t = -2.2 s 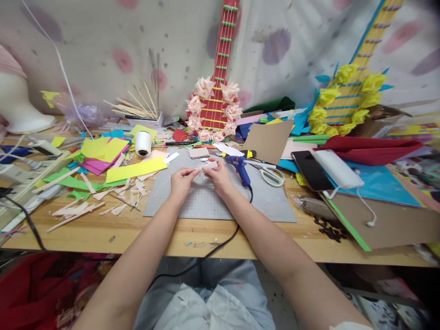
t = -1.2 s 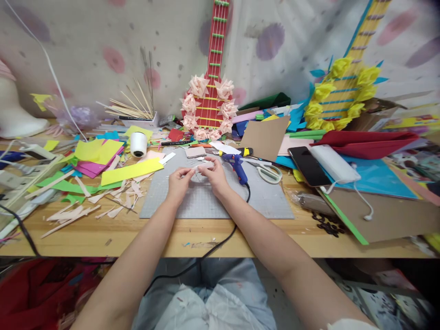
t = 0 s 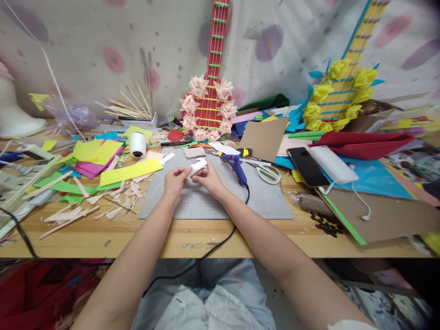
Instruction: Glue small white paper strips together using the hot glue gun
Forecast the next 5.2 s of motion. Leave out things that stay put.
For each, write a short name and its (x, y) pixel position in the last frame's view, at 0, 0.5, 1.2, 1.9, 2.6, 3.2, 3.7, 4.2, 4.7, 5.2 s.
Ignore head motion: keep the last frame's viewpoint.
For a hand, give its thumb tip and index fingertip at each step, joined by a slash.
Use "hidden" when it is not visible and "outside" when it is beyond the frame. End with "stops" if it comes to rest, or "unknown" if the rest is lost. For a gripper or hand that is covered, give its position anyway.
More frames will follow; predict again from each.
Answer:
right hand: (192, 178)/(198, 166) (194, 171)/(203, 161) (201, 167)/(208, 160) (192, 172)/(202, 163) (198, 167)/(207, 159) (204, 164)/(213, 158) (194, 170)/(204, 161) (194, 170)/(203, 161) (203, 165)/(210, 157) (201, 167)/(210, 159)

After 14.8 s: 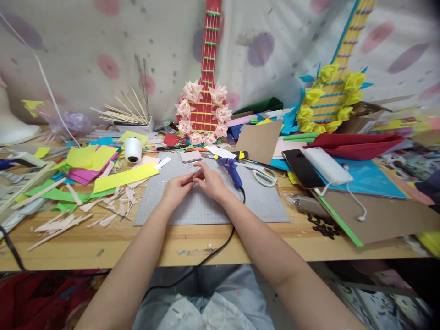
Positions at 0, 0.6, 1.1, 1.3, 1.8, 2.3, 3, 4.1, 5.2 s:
small white paper strip: (193, 178) (183, 174) (182, 172) (182, 172) (183, 173) (183, 173) (184, 174) (184, 173) (180, 172)
blue hot glue gun: (231, 168) (231, 168) (228, 162) (217, 170) (208, 175) (208, 174) (209, 173) (210, 174) (226, 164)
left hand: (195, 184)/(196, 173) (185, 173)/(179, 168) (183, 172)/(177, 167) (182, 172)/(177, 167) (183, 171)/(178, 167) (184, 172)/(179, 167) (186, 173)/(181, 167) (184, 172)/(180, 168) (181, 171)/(176, 166)
right hand: (196, 180)/(192, 167) (216, 189)/(218, 190) (221, 170)/(224, 170) (212, 178)/(211, 177) (203, 183)/(203, 180) (203, 182)/(203, 180) (204, 181)/(204, 178) (207, 182)/(206, 179) (218, 170)/(220, 172)

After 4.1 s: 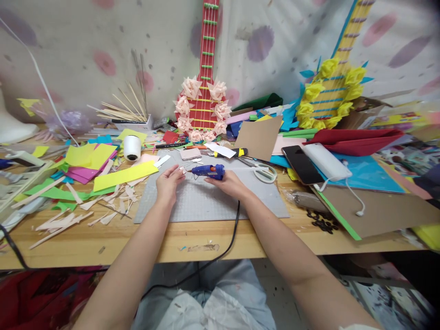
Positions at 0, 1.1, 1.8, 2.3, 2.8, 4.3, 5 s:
small white paper strip: (183, 171) (180, 170) (175, 168) (175, 168) (176, 169) (193, 176) (196, 176)
blue hot glue gun: (210, 171) (225, 161) (229, 159) (230, 159) (229, 160) stops
left hand: (183, 169)/(179, 165) (180, 169)/(175, 164) (174, 167)/(173, 162) (174, 167)/(174, 162) (174, 168)/(175, 163) (199, 182)/(195, 174) (195, 182)/(187, 164)
right hand: (206, 179)/(206, 176) (218, 167)/(220, 169) (224, 164)/(228, 164) (224, 164)/(229, 164) (224, 165)/(230, 164) (194, 178)/(193, 178) (199, 173)/(201, 177)

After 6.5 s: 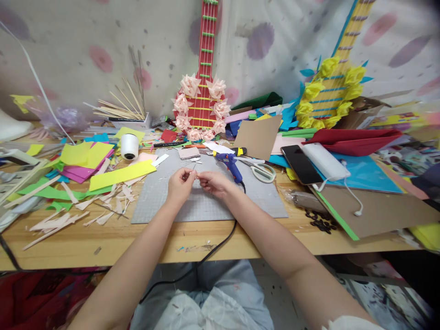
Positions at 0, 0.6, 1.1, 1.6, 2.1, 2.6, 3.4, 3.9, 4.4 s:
small white paper strip: (197, 174) (196, 174) (194, 173) (195, 173) (198, 169) (195, 172) (186, 170) (185, 171) (184, 173)
blue hot glue gun: (229, 161) (229, 161) (229, 161) (229, 161) (229, 161) (229, 161) (229, 161) (227, 161) (213, 166)
left hand: (195, 171)/(196, 174) (196, 173)/(192, 170) (194, 171)/(190, 175) (197, 174)/(192, 167) (186, 168)/(184, 168) (195, 173)/(193, 170) (187, 169)/(187, 169) (186, 170)/(187, 171) (184, 173)/(186, 172)
right hand: (195, 175)/(199, 178) (198, 175)/(201, 178) (196, 171)/(196, 176) (196, 172)/(197, 176) (200, 167)/(201, 173) (196, 172)/(197, 176) (222, 173)/(228, 179) (221, 165)/(225, 167) (212, 171)/(214, 179)

